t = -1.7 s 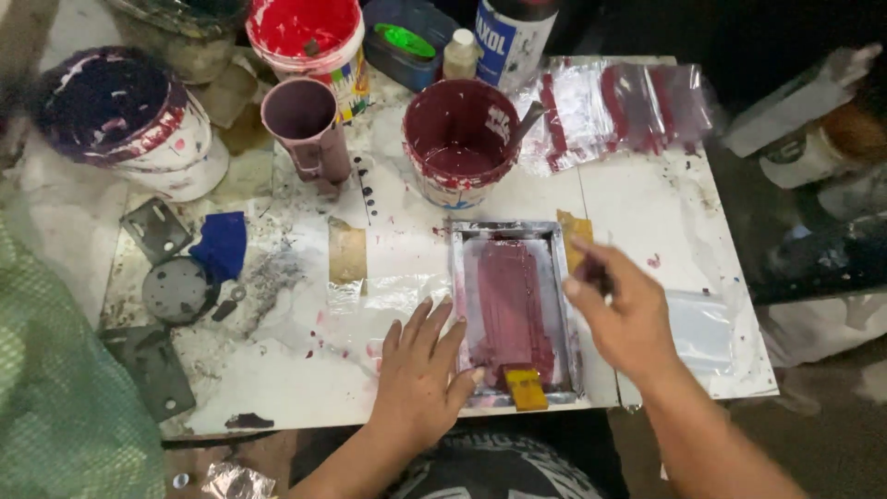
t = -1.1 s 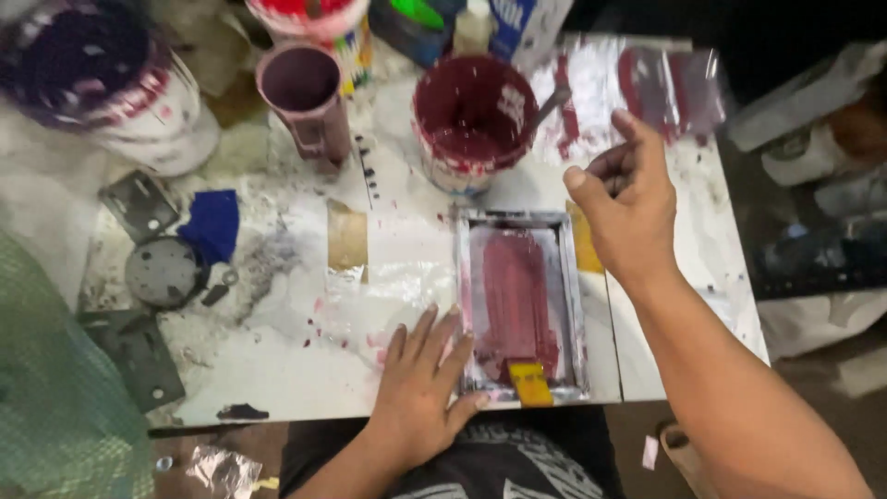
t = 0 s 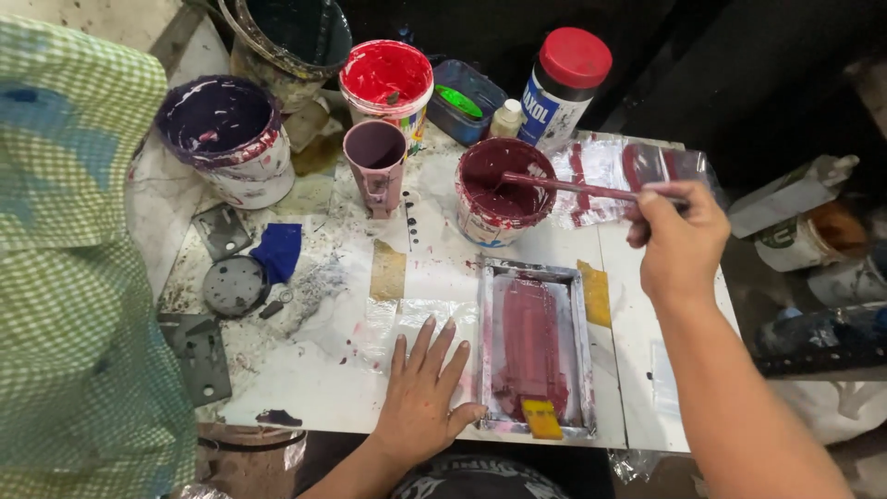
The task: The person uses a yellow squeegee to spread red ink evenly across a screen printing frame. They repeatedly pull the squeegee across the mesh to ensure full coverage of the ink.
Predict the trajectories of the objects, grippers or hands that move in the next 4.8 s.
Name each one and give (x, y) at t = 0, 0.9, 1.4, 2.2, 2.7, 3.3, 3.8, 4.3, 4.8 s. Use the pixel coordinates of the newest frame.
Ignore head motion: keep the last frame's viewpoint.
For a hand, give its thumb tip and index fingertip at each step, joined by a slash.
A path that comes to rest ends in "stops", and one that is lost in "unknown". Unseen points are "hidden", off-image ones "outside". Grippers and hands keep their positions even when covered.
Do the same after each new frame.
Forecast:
ink-stained stirring stick: (589, 190) (575, 201) (576, 206) (580, 203) (614, 269) (592, 328) (587, 330) (592, 327) (616, 325)
right hand: (647, 196)/(648, 193) (632, 232)/(641, 236) (630, 240)/(632, 240) (629, 239)/(630, 239) (668, 304)/(666, 307) (649, 351)/(659, 357) (642, 349)/(651, 353) (650, 347)/(659, 351) (680, 354)/(691, 358)

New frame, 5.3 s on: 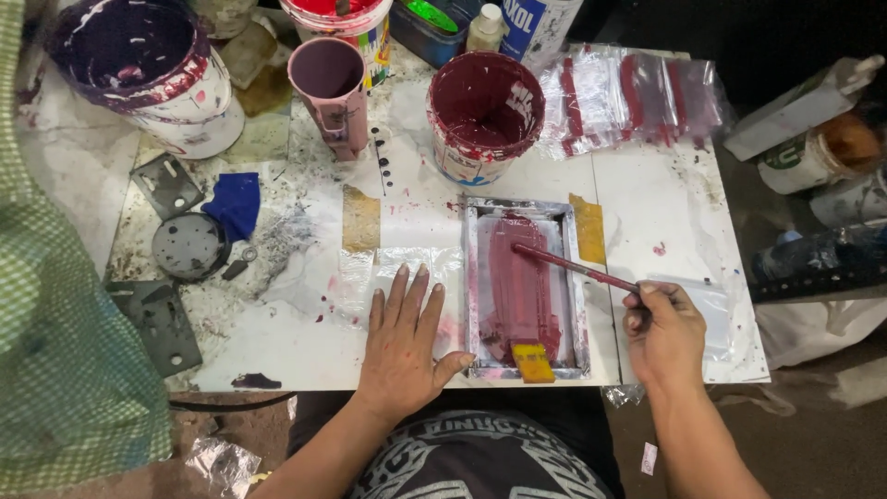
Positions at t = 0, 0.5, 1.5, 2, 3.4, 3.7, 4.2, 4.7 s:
yellow squeegee: (532, 362) (532, 362) (532, 362) (527, 342) (517, 228) (518, 242) (522, 335) (530, 306)
ink-stained stirring stick: (581, 269) (607, 250) (526, 124) stops
left hand: (470, 360)/(441, 288) (469, 359)/(441, 287) (468, 352)/(440, 287) (501, 345)/(477, 290) (494, 372)/(474, 281) (494, 375)/(476, 283) stops
right hand: (641, 287)/(651, 292) (658, 282)/(661, 287) (538, 362)/(535, 318) (532, 345)/(523, 329) (525, 233)/(517, 228) (524, 244)/(522, 245) (552, 347)/(528, 333) (537, 308)/(537, 304)

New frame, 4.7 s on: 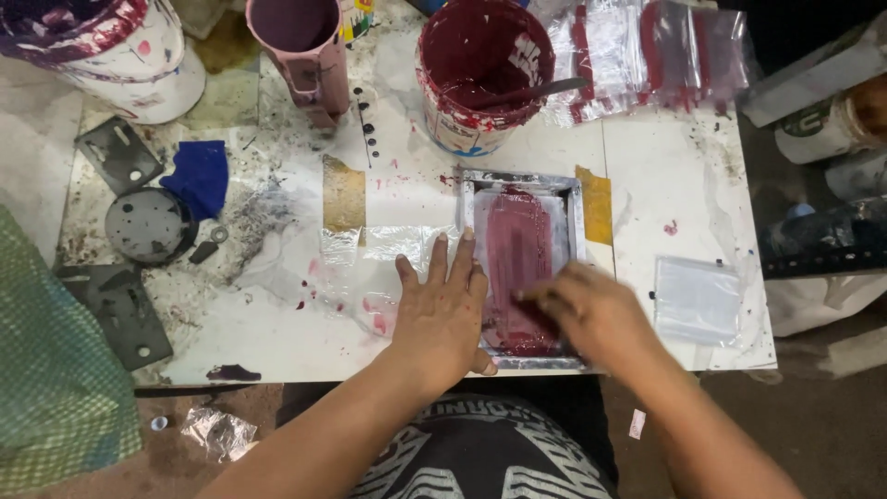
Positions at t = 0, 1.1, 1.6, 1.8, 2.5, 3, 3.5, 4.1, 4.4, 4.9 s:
yellow squeegee: (531, 298) (533, 259) (524, 204) (532, 202) (523, 218) (527, 276) (526, 248) (529, 206) (517, 218) (537, 295)
right hand: (538, 301)/(539, 296) (539, 260)/(542, 251) (526, 206)/(524, 202) (529, 203)/(528, 199) (527, 220)/(527, 212) (531, 279)/(532, 276) (530, 254)/(531, 244) (533, 208)/(533, 202) (523, 229)/(521, 221) (545, 293)/(548, 291)

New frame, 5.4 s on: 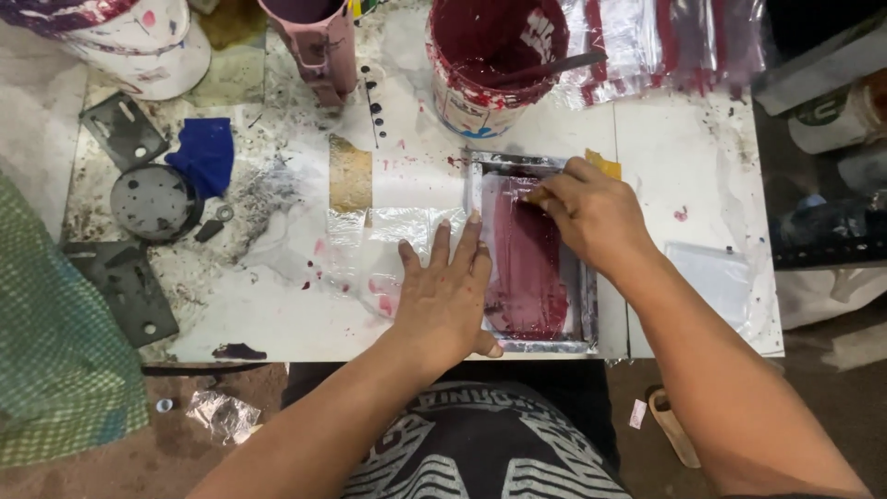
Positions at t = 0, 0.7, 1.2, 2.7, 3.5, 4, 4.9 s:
yellow squeegee: (535, 197) (531, 214) (526, 325) (525, 271) (544, 191) (541, 193) (522, 254)
right hand: (540, 198)/(540, 192) (535, 223)/(533, 219) (553, 332)/(536, 328) (542, 280)/(542, 282) (551, 198)/(549, 186) (548, 201)/(546, 189) (538, 267)/(531, 261)

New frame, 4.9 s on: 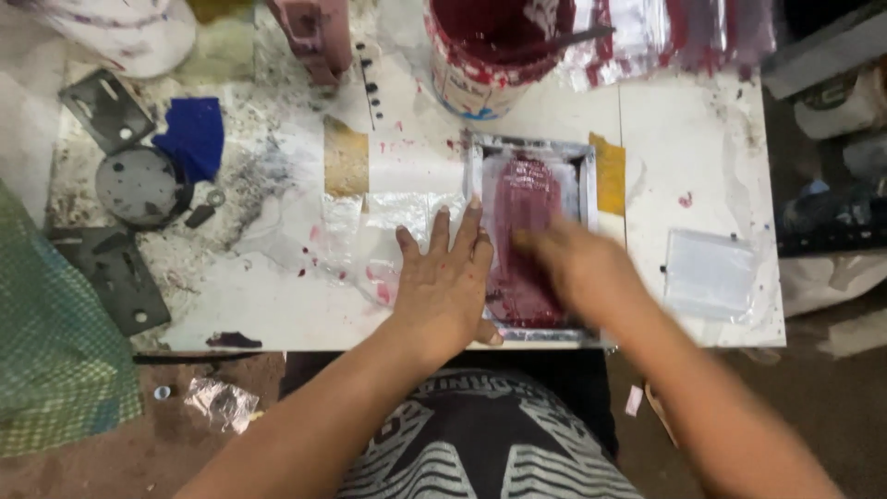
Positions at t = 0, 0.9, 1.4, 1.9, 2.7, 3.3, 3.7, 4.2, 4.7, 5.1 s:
yellow squeegee: (524, 240) (542, 326) stops
left hand: (497, 340)/(484, 240) (503, 338)/(486, 237) (507, 341)/(490, 236) (514, 287)/(489, 234) (489, 229)/(465, 237) (500, 226)/(473, 243) (495, 234)/(469, 244) (492, 231)/(473, 245) (490, 235)/(468, 247) (485, 234)/(465, 245)
right hand: (541, 253)/(533, 247) (599, 350)/(595, 313) unknown

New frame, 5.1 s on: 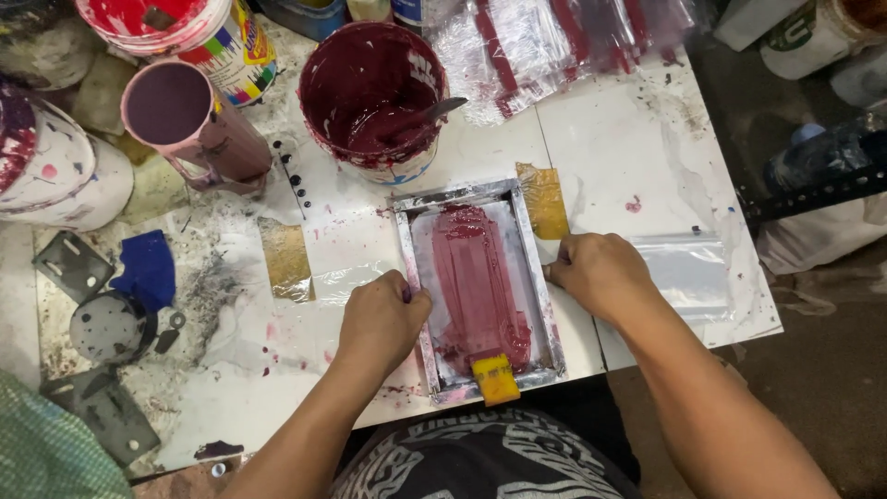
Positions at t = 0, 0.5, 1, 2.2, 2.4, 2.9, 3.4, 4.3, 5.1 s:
metal screen printing frame: (478, 290) (479, 289) (466, 292) (384, 318) (391, 317) (405, 299) (409, 305) (406, 305) (417, 302)
left hand: (419, 299)/(408, 309) (417, 296)/(408, 307) (402, 300)/(393, 313) (323, 335)/(313, 343) (331, 331)/(320, 337) (348, 315)/(337, 324) (347, 320)/(340, 334) (345, 322)/(338, 329) (360, 312)/(349, 323)
right hand: (557, 271)/(566, 275) (556, 272)/(566, 274) (553, 275)/(562, 275) (565, 297)/(542, 285) (568, 296)/(544, 285) (536, 329)/(530, 318) (501, 375)/(503, 359) (543, 275)/(555, 261) (557, 268)/(545, 251)

